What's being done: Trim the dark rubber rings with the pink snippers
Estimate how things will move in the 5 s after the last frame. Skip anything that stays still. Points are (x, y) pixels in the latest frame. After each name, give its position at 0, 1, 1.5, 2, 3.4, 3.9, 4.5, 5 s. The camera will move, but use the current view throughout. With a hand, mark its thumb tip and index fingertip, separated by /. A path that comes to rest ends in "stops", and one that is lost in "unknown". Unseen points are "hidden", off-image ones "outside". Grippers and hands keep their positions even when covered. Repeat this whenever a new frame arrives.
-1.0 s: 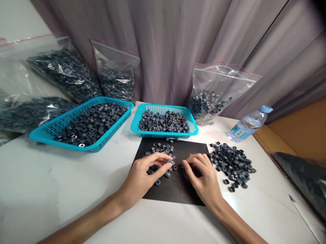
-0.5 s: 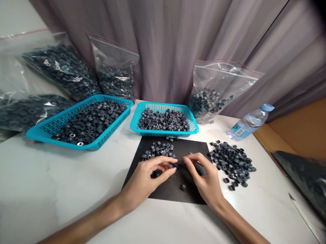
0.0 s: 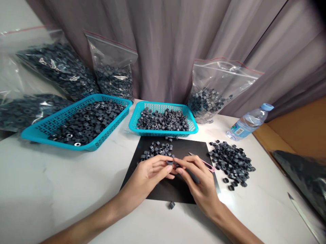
handful of dark rubber rings: (168, 166) (166, 163) (161, 172) (162, 174) (165, 182) (166, 179) (167, 176) (167, 171)
dark rubber ring: (172, 205) (180, 170) (174, 170) hidden hidden hidden hidden hidden
left hand: (173, 167)/(176, 161) (169, 162)/(172, 159) (169, 161)/(173, 169) (166, 159)/(176, 173) (167, 174)/(183, 179) (169, 164)/(182, 182) (172, 168)/(179, 174) (175, 166)/(175, 176)
right hand: (182, 171)/(175, 161) (181, 176)/(178, 173) (179, 174)/(175, 170) (184, 167)/(182, 158) (181, 175)/(175, 171) (173, 176)/(170, 168) (172, 179)/(175, 182) (182, 178)/(179, 178)

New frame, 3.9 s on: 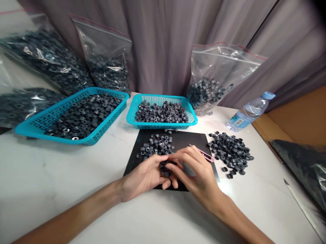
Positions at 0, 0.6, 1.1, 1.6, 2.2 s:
pink snippers: (202, 153) (202, 153) (202, 153) (201, 153) (195, 148)
handful of dark rubber rings: (165, 169) (165, 166) (165, 162) stops
left hand: (167, 155)/(180, 172) (170, 159)/(177, 165) (173, 156)/(173, 166) (172, 161)/(169, 165) (172, 160)/(170, 164)
right hand: (171, 166)/(168, 159) (171, 169)/(173, 172) (180, 168)/(177, 168) (190, 158)/(193, 148) (200, 149)/(195, 152)

